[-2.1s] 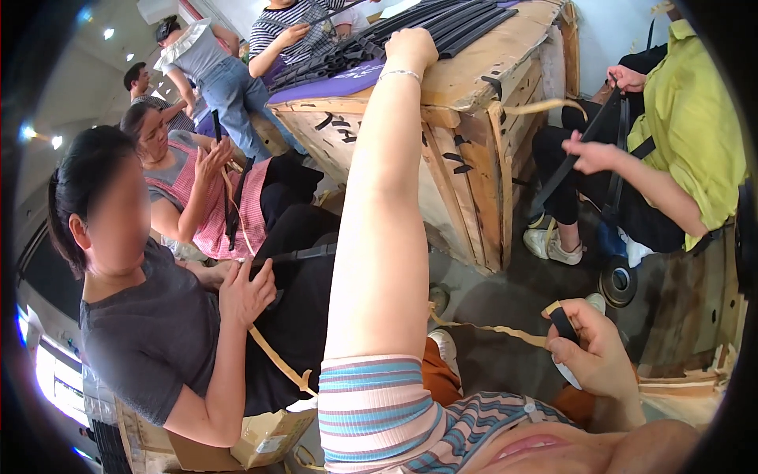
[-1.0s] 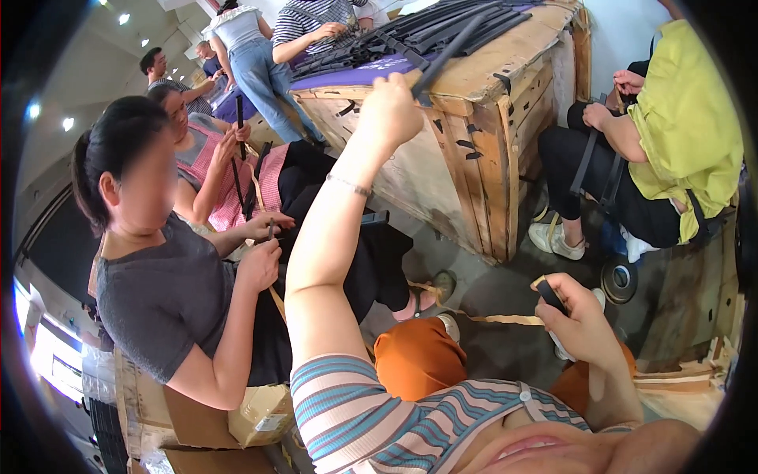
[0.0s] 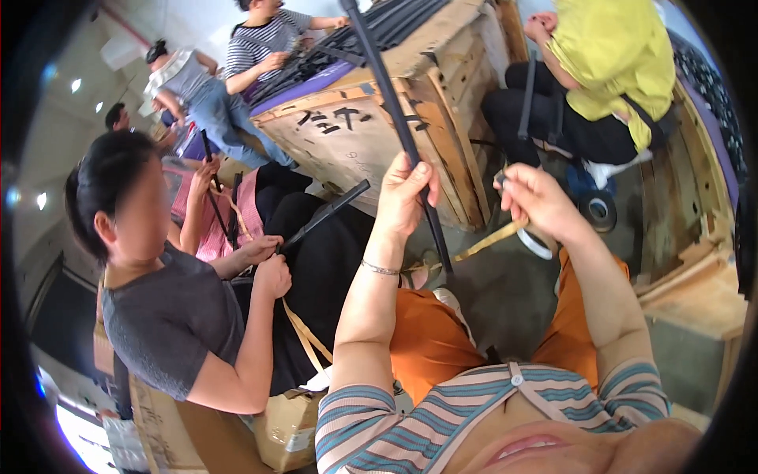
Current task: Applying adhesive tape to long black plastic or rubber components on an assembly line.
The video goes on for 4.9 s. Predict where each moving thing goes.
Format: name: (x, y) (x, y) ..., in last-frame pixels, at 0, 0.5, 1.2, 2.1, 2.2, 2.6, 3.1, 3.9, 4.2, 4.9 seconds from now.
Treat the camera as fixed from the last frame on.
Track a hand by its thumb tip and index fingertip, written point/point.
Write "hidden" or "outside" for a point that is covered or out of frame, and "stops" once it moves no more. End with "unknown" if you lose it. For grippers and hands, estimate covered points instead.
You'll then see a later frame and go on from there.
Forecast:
long black plastic strip: (406, 140) (443, 160) (459, 179) (430, 171) (428, 171) (416, 168) (398, 171) (460, 183) (469, 182) (482, 182)
nearly empty tape roll: (535, 241) (543, 216) (552, 205) (546, 203) (547, 202) (543, 218) (531, 228) (545, 185) stops
left hand: (423, 162)/(429, 162) (446, 164)/(451, 171) (462, 191)/(458, 197) unknown
right hand: (506, 184)/(500, 191) (526, 148)/(514, 149) (511, 142)/(506, 145) (496, 151)/(495, 152) (497, 151)/(496, 152) (499, 162)/(499, 165) (500, 166)/(499, 170) (490, 133)/(492, 136) (492, 133)/(497, 137) (498, 132)/(501, 136)

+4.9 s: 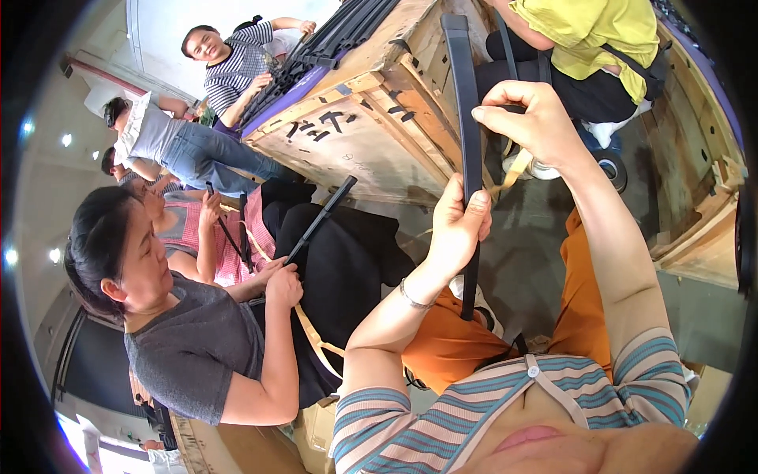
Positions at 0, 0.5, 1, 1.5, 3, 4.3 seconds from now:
long black plastic strip: (473, 168) (477, 169) (487, 168) (467, 159) (437, 162) (439, 170)
nearly empty tape roll: (542, 164) (538, 165) (538, 162) (517, 164) (557, 201) (544, 200)
left hand: (484, 189)/(481, 196) (487, 193)/(482, 201) (495, 192)/(497, 196) (486, 160)/(468, 159) (433, 165)/(448, 173) (430, 163)/(446, 179)
right hand: (478, 113)/(483, 116) (481, 120)/(488, 121) (492, 115)/(503, 122) (473, 116)/(487, 111) (493, 148)/(511, 147) (484, 144)/(506, 155)

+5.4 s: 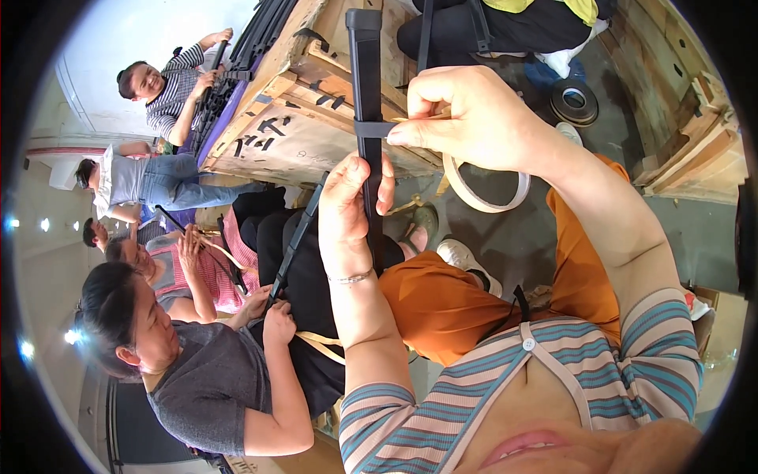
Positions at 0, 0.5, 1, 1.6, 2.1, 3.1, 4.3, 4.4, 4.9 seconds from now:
long black plastic strip: (371, 160) (372, 163) (376, 157) (377, 152) (378, 164) (341, 170) (326, 221) (319, 212) (325, 205)
nearly empty tape roll: (487, 177) (485, 170) (475, 168) (467, 145) (464, 148) (399, 124) (459, 128) (452, 119) (411, 71)
left hand: (351, 159)/(387, 168) (347, 148)/(391, 175) (351, 141)/(393, 174) (353, 132)/(379, 180) (353, 144)/(379, 197) (369, 157)/(376, 168) (322, 190)/(334, 201) (324, 189)/(338, 201) (328, 179)/(343, 190)
right hand: (399, 136)/(435, 126) (394, 127)/(421, 120) (399, 122)/(394, 119) (390, 99)/(377, 104) (391, 135)/(365, 116) (436, 49)/(438, 36) (447, 137)/(452, 128) (446, 130)/(451, 123) (424, 78)/(416, 72)

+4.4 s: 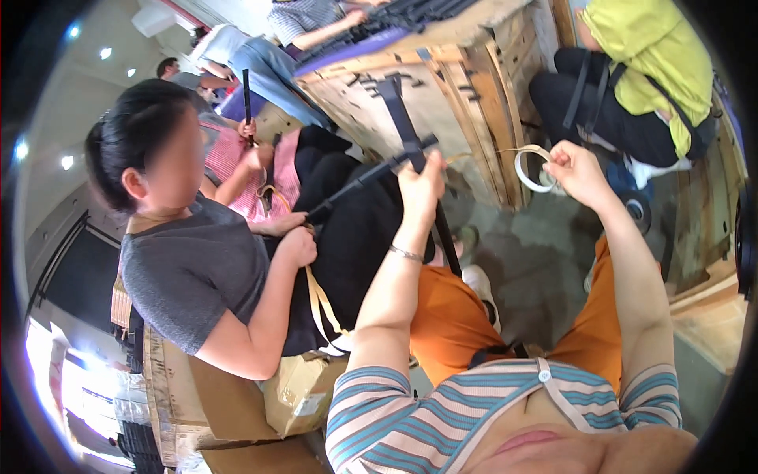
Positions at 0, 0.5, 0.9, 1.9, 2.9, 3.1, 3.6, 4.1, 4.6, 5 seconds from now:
long black plastic strip: (419, 166) (428, 164) (434, 168) (449, 162) (462, 171) (463, 176) (459, 178) (483, 168) (480, 169) (462, 163)
nearly empty tape roll: (537, 168) (529, 112) (533, 100) (464, 140) hidden hidden (446, 186) stops
left hand: (437, 150)/(440, 167) (445, 145)/(449, 161) (448, 145)/(453, 162) (458, 136)/(470, 145) (485, 147)/(492, 162) (491, 158)/(498, 164) (479, 188)/(474, 216) (492, 169)/(486, 199) (495, 175)/(487, 204) (492, 182)/(486, 206)
right hand: (548, 167)/(554, 164) (566, 120)/(560, 113) (574, 117)/(570, 107) (529, 147)/(537, 150) (486, 249)/(492, 238) (494, 238)/(501, 231) (602, 219)/(603, 213) (624, 239)/(633, 218) (621, 257)/(624, 244) (607, 241)/(608, 234)

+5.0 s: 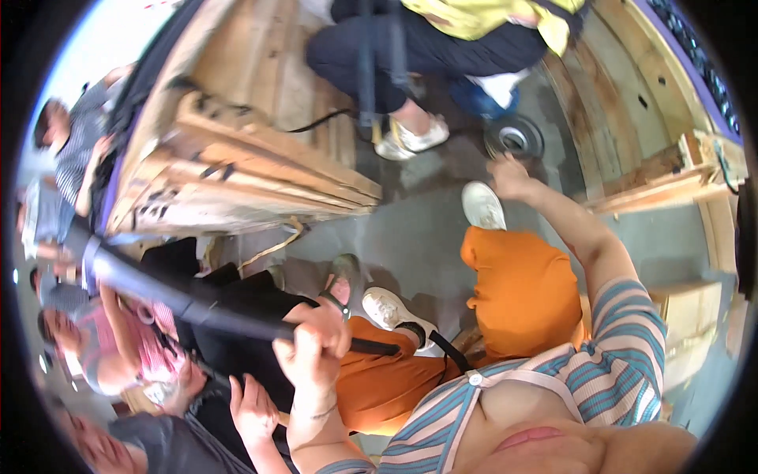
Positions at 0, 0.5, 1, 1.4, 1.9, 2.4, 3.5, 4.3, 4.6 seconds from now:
long black plastic strip: (261, 327) (282, 315) (310, 303) (299, 290) (306, 281) (276, 309) (233, 350) (252, 342) (244, 356)
full black tape roll: hidden hidden hidden hidden hidden hidden (96, 145) (116, 116) (90, 137)
left hand: (306, 327)/(322, 343) (319, 370)/(335, 372) (328, 364)/(341, 364) (316, 333)/(338, 341) (336, 317)/(354, 330) (320, 306)/(336, 327) (246, 350)/(276, 362) (266, 338)/(281, 346) (251, 348)/(266, 359)
right hand: (498, 182)/(495, 172) (405, 348)/(369, 321) (386, 325)/(389, 302) (409, 320)/(418, 289) (416, 313)/(421, 285) (409, 299)/(403, 277) (61, 134)/(102, 98) (138, 119)/(99, 95) (84, 127)/(90, 110)

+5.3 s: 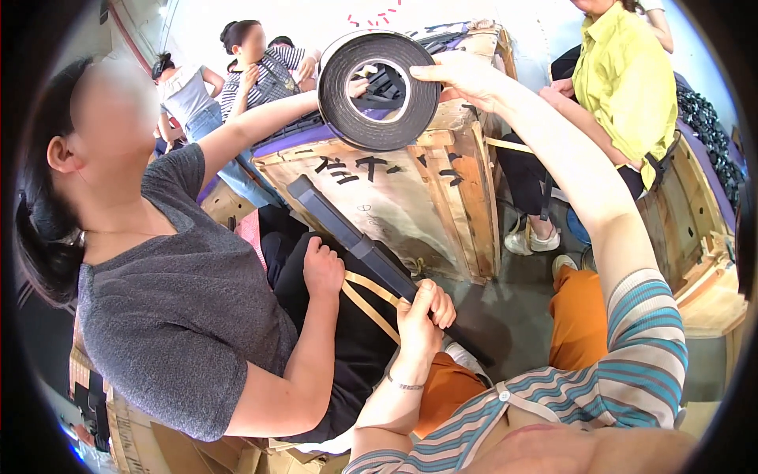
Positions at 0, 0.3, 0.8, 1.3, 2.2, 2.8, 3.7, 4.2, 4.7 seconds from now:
long black plastic strip: (403, 284) (412, 273) (434, 267) (438, 260) (456, 242) (449, 241) (449, 245) (436, 255) (432, 259)
full black tape roll: (378, 91) (396, 108) (434, 124) (478, 206) (508, 255) (512, 256) (516, 265) (537, 253) (534, 261)
left hand: (426, 279)/(431, 307) (437, 268)/(442, 295) (449, 251)/(452, 277) (447, 245)/(459, 260) (458, 227)/(478, 232) (461, 228)/(477, 226) (455, 229)/(480, 238) (428, 231)/(439, 269) (429, 260)/(442, 294)
right hand: (411, 73)/(405, 74) (432, 83)/(425, 89) (472, 104)/(464, 111) (516, 185)/(504, 188) (540, 229)/(524, 226) (542, 231)/(525, 225) (540, 240)/(527, 237) (556, 228)/(542, 222) (554, 237)/(541, 230)

